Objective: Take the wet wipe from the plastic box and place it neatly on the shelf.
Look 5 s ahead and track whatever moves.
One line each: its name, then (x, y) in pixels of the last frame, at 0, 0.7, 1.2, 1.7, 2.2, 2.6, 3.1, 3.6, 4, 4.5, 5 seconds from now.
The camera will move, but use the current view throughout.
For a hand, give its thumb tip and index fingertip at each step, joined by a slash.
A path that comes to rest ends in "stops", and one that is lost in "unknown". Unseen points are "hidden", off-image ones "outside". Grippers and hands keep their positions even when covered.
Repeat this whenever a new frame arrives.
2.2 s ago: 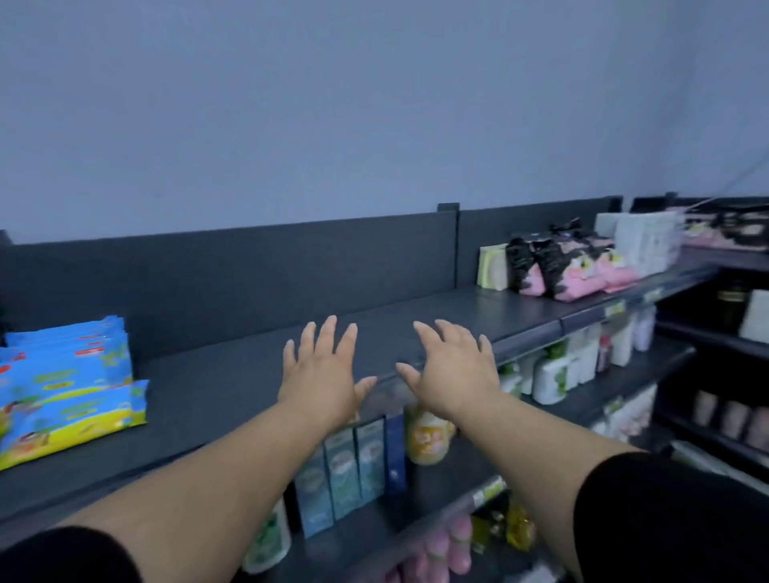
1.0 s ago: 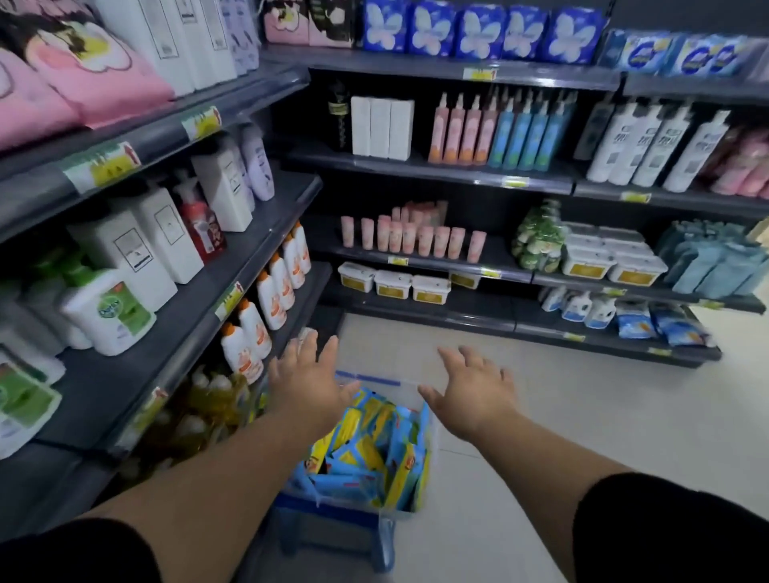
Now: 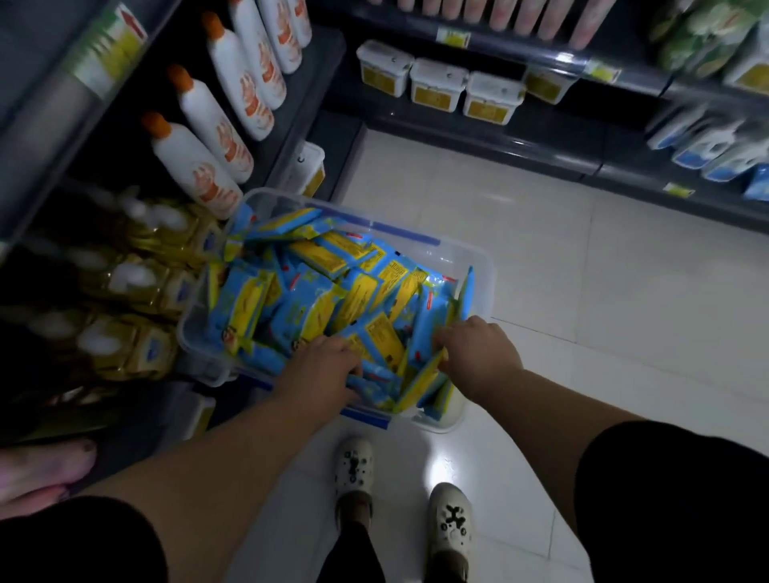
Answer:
blue and yellow wet wipe pack: (367, 382) (232, 195) hidden hidden hidden hidden hidden hidden hidden hidden hidden
blue and yellow wet wipe pack: (430, 367) (406, 218) hidden hidden hidden hidden hidden hidden hidden hidden hidden
left hand: (364, 383)/(362, 369) (203, 176)/(179, 124) unknown
right hand: (442, 353)/(431, 338) (409, 150)/(436, 160) unknown

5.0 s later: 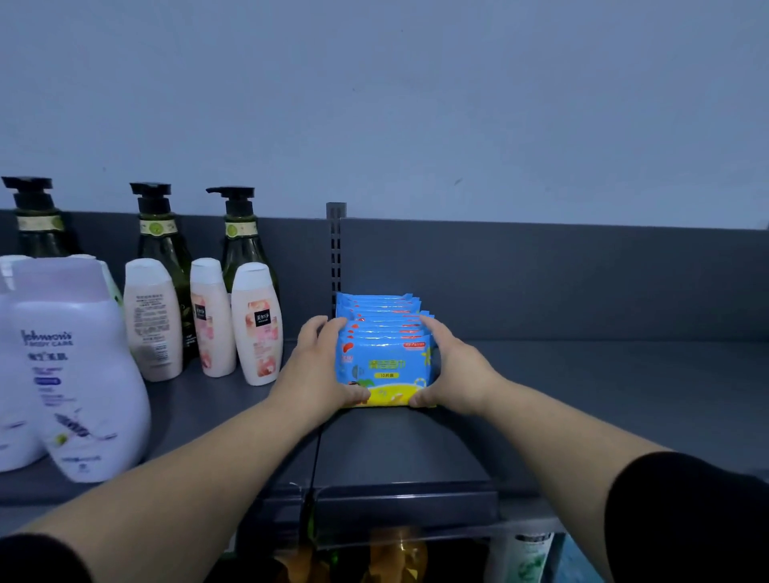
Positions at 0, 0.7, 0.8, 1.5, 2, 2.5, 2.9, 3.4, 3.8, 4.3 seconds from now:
blue and yellow wet wipe pack: (384, 374) (358, 369) stops
left hand: (369, 393)/(344, 315) (486, 360)/(461, 299) (555, 376)/(526, 306) unknown
right hand: (408, 402)/(422, 314) (510, 364)/(538, 305) (581, 377)/(611, 316) unknown

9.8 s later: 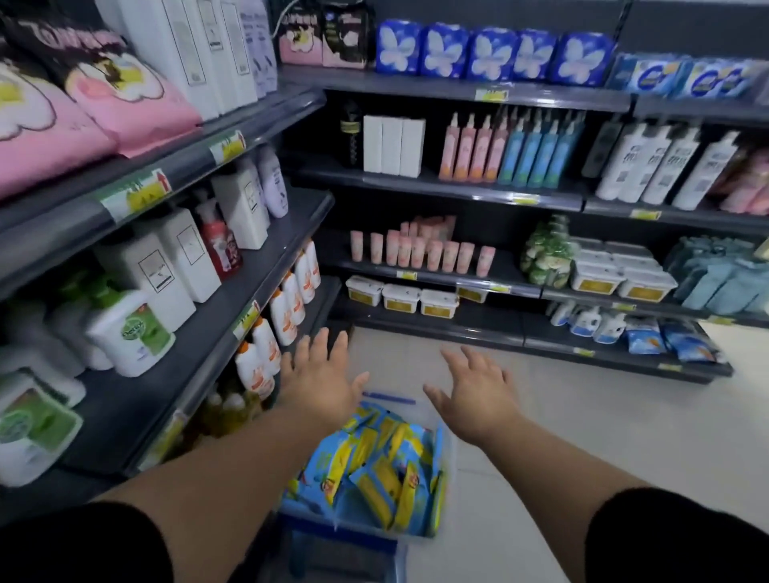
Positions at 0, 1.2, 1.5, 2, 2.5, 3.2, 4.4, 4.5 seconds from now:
blue and yellow wet wipe pack: hidden (342, 448) (349, 419) (295, 359) (207, 452) hidden hidden hidden
blue and yellow wet wipe pack: hidden (373, 485) (381, 452) (347, 347) (294, 425) hidden hidden hidden
left hand: (365, 364)/(341, 323) (353, 459)/(345, 427) (362, 434)/(346, 412) (287, 348)/(282, 367) (176, 436)/(186, 433) unknown
right hand: (425, 378)/(444, 341) (371, 481)/(373, 465) (383, 443)/(381, 434) (366, 351)/(356, 346) (341, 418)/(309, 439) unknown

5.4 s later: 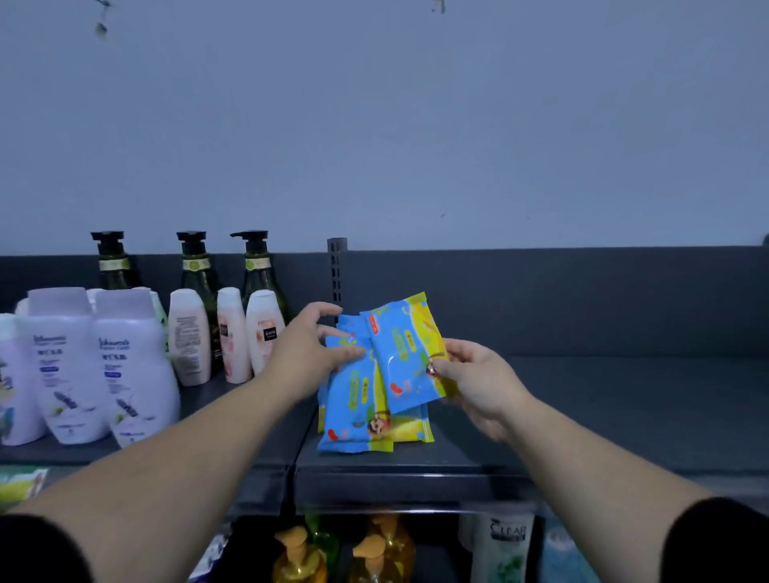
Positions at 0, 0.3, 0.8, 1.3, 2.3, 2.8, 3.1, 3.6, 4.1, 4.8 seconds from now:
blue and yellow wet wipe pack: (356, 402) (346, 415) (356, 411) (378, 414) (407, 431) hidden hidden hidden hidden hidden
blue and yellow wet wipe pack: (406, 352) (389, 380) (403, 403) (389, 429) (417, 453) hidden hidden hidden hidden hidden
left hand: (361, 351)/(341, 314) (380, 367)/(349, 328) (402, 392)/(393, 317) (392, 446)/(362, 360) outside/(724, 397) unknown
right hand: (431, 367)/(422, 351) (405, 401)/(422, 393) (410, 396)/(408, 345) (393, 433)/(416, 371) outside unknown

